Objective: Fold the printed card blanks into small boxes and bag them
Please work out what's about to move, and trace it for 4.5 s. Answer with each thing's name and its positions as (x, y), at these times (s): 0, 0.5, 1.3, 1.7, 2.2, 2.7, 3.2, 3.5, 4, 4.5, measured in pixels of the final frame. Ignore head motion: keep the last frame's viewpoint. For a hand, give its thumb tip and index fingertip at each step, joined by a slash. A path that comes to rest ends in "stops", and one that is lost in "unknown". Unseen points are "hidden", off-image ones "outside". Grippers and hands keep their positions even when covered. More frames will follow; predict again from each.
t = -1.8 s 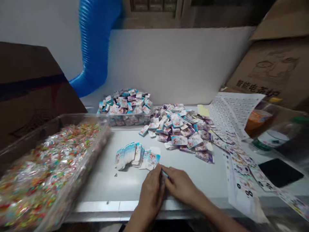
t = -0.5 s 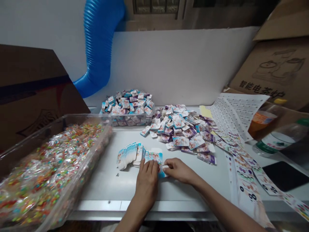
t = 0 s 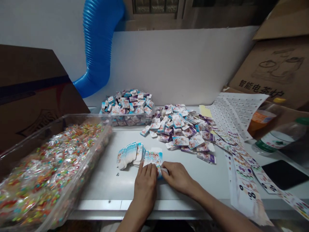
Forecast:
small blue-and-white card box: (154, 157) (154, 157) (154, 157) (154, 157) (154, 157) (155, 157) (156, 162) (159, 165) (160, 169) (158, 162)
left hand: (153, 174)/(158, 166) (159, 176)/(157, 160) (159, 175)/(157, 164) (158, 178)/(157, 165) (162, 181)/(158, 165) (160, 177)/(155, 165) (158, 172)/(153, 158) (157, 171)/(156, 156) (153, 175)/(160, 161) (157, 172)/(156, 157)
right hand: (164, 170)/(162, 173) (163, 168)/(158, 160) (164, 172)/(158, 162) (163, 178)/(157, 164) (164, 174)/(160, 166) (156, 161)/(156, 150) (162, 156)/(160, 154) (161, 161)/(161, 164) (164, 169)/(166, 172) (164, 165)/(158, 158)

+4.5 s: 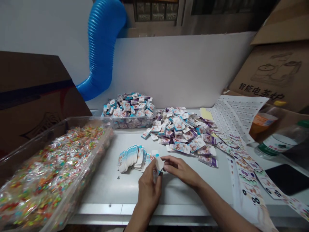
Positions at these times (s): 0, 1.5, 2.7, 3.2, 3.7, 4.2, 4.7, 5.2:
small blue-and-white card box: (158, 165) (157, 176) hidden hidden hidden hidden hidden hidden
small blue-and-white card box: (151, 157) (151, 157) (157, 174) (161, 176) (158, 168) (158, 167) (158, 171) (157, 174)
left hand: (158, 175)/(156, 159) (160, 182)/(153, 164) (158, 182)/(154, 168) (157, 184)/(162, 170) (156, 177)/(157, 165) (158, 181)/(160, 168) (157, 180)/(155, 167) (157, 184)/(157, 169)
right hand: (164, 168)/(158, 160) (163, 180)/(156, 168) (160, 170)/(159, 171) (164, 173)/(158, 174) (163, 175)/(157, 167) (162, 174)/(157, 164) (162, 180)/(156, 164) (163, 185)/(156, 168)

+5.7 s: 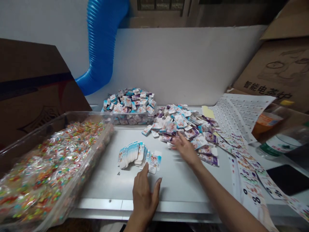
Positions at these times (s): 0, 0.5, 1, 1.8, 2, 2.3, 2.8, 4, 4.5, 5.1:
small blue-and-white card box: (154, 162) (157, 171) (161, 173) (162, 165) (162, 166) (161, 167) (160, 172) hidden hidden hidden
fanned stack of printed card blanks: (133, 154) (133, 154) (133, 154) (133, 154) (133, 154) (133, 154) (133, 154) (132, 153) (129, 157) (126, 156)
left hand: (158, 180)/(148, 165) (155, 180)/(154, 170) (160, 182)/(157, 165) (158, 175)/(157, 161) (158, 175)/(159, 163) (159, 179)/(161, 166) (158, 180)/(159, 167) (145, 168)/(140, 155) (138, 177)/(139, 167) (135, 180)/(130, 169)
right hand: (172, 143)/(172, 134) (159, 165)/(159, 157) (166, 165)/(164, 165) (166, 168)/(160, 161) (165, 169)/(160, 164) (164, 171)/(158, 162) (162, 182)/(157, 166) (145, 159)/(145, 148) (153, 167)/(150, 159) (151, 167)/(151, 170)

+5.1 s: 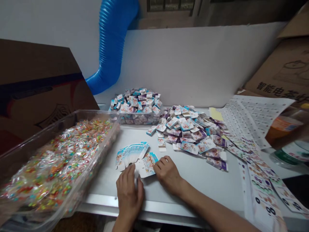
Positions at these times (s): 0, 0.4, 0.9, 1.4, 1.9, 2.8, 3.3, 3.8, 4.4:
small blue-and-white card box: (137, 173) (148, 170) (163, 174) (166, 173) (164, 171) (160, 175) (178, 127) hidden hidden
small blue-and-white card box: (149, 164) (152, 159) (152, 159) (152, 159) (152, 159) (152, 159) (152, 159) (152, 163) (161, 165)
left hand: (141, 178)/(136, 167) (152, 169)/(149, 164) (163, 181)/(160, 163) (162, 181)/(165, 165) (164, 179)/(163, 167) (161, 183)/(159, 167) (161, 180)/(154, 164) (151, 175)/(150, 165) (160, 171)/(162, 159)
right hand: (156, 167)/(157, 170) (158, 180)/(150, 169) (167, 167)/(163, 169) (169, 171)/(167, 170) (169, 172)/(163, 169) (166, 184)/(160, 168) (183, 135)/(179, 130) (158, 158)/(157, 155) (169, 162)/(160, 154)

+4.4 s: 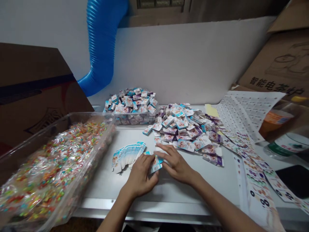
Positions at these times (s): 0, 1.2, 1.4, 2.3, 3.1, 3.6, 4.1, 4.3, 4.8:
small blue-and-white card box: (156, 165) (164, 171) (163, 170) (160, 174) hidden hidden hidden hidden hidden
small blue-and-white card box: hidden (148, 165) (148, 165) (148, 165) (156, 169) (157, 162) (159, 162) (161, 167) (158, 167)
left hand: (156, 171)/(157, 158) (162, 179)/(164, 168) (162, 177)/(162, 165) (161, 183)/(157, 167) (156, 175)/(154, 163) (155, 170)/(156, 156) (157, 168)/(154, 153) (154, 171)/(158, 158) (159, 174)/(156, 159)
right hand: (164, 162)/(154, 153) (168, 166)/(164, 161) (168, 174)/(162, 166) (165, 186)/(158, 169) (160, 163)/(159, 158) (163, 164)/(161, 155) (163, 157)/(163, 163) (162, 165)/(161, 166) (164, 162)/(160, 155)

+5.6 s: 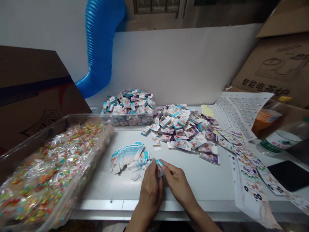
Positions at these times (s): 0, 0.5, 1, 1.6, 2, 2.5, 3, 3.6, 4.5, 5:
small blue-and-white card box: (159, 167) (157, 167) (167, 136) hidden hidden hidden hidden hidden hidden hidden
small blue-and-white card box: (143, 159) (143, 159) (154, 167) (155, 169) (161, 170) (163, 170) (161, 164) (161, 165) (162, 171) (160, 178)
left hand: (159, 177)/(156, 162) (156, 180)/(154, 164) (153, 174)/(148, 159) (149, 170)/(157, 166) (156, 177)/(157, 161) (158, 180)/(161, 162) (157, 175)/(157, 161) (158, 175)/(158, 163) (155, 178)/(161, 164) (162, 185)/(159, 168)
right hand: (162, 166)/(158, 159) (161, 179)/(155, 163) (174, 146)/(171, 137) (161, 164)/(158, 160) (164, 166)/(162, 169) (164, 165)/(160, 162) (162, 169)/(158, 161) (164, 168)/(159, 159) (165, 173)/(159, 162) (164, 176)/(157, 165)

